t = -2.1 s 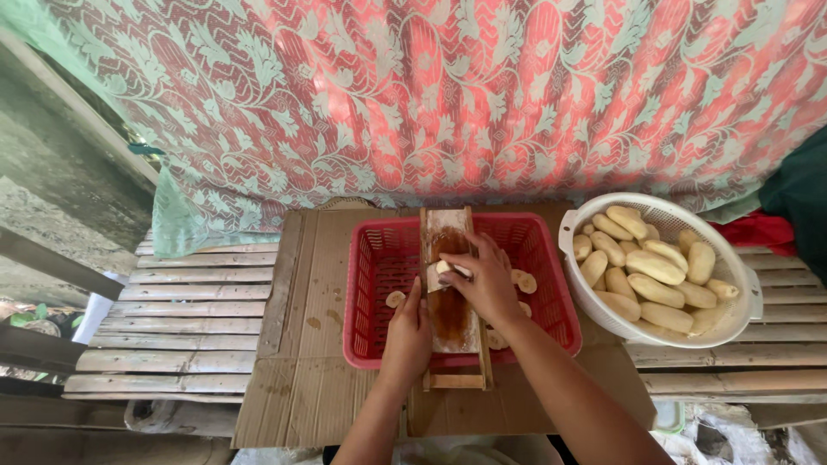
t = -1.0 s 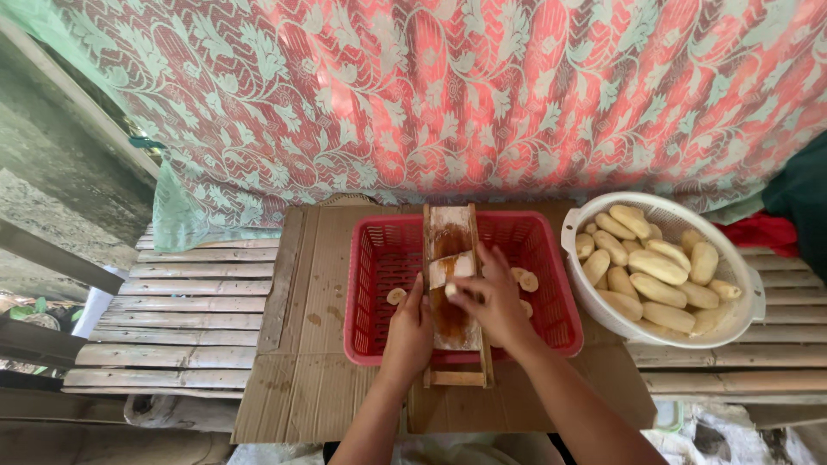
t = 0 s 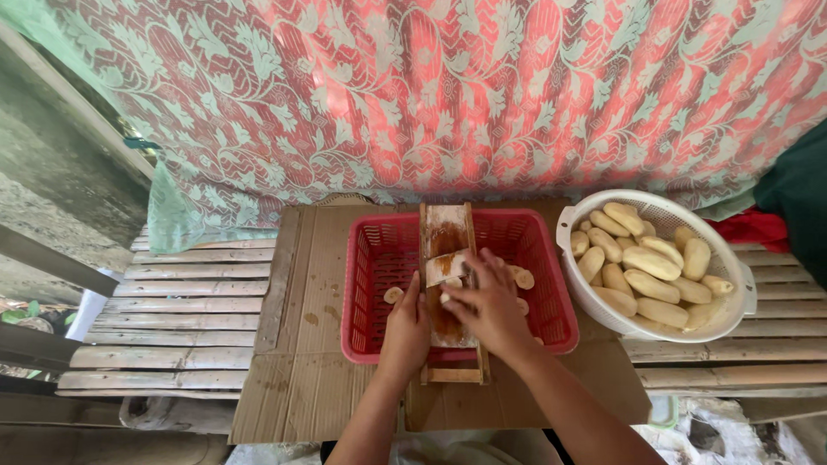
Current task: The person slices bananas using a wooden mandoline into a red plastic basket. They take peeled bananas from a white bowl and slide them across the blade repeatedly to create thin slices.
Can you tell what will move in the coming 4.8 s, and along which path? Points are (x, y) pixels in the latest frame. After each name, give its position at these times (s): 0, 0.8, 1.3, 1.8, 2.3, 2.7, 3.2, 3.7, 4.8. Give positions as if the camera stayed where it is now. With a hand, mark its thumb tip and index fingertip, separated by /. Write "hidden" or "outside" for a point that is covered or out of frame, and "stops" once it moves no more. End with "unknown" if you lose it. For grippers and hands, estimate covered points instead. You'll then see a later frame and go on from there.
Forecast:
short peeled banana piece: (448, 292) (440, 271) (445, 271) (444, 270) (443, 285) (449, 261) hidden hidden hidden
whole peeled banana: (624, 217) (624, 217) (624, 217) (624, 217) (624, 217) (624, 217) (624, 217) (621, 216) (423, 280)
right hand: (449, 306)/(446, 288) (440, 280)/(440, 265) (442, 273)/(442, 258) (444, 277)/(440, 264) (444, 289)/(440, 278) (449, 262)/(450, 249) (463, 194)/(465, 189) (612, 220)/(626, 201) (432, 286)/(435, 262)

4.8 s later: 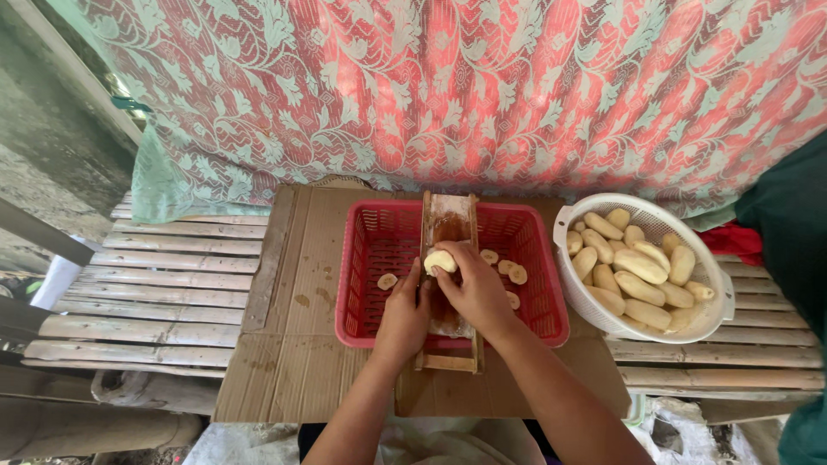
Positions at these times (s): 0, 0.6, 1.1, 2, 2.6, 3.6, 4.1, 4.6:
whole peeled banana: (441, 262) (479, 231) (472, 224) (469, 230) (472, 211) (471, 231) (467, 260) (471, 287)
right hand: (436, 271)/(440, 248) (465, 237)/(478, 214) (458, 230)/(474, 209) (455, 239)/(469, 217) (454, 214)/(472, 191) (455, 242)/(469, 224) (452, 282)/(468, 255) (452, 301)/(472, 273)

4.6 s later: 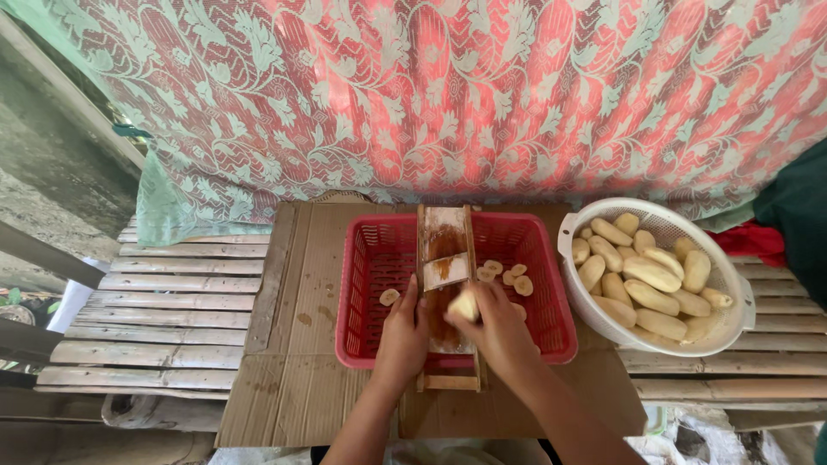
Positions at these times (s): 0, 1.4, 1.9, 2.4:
whole peeled banana: (463, 306) (457, 229) (451, 228) (456, 234)
right hand: (449, 318)/(468, 288) (443, 236)/(456, 214) (438, 235)/(452, 213) (442, 244)/(457, 225)

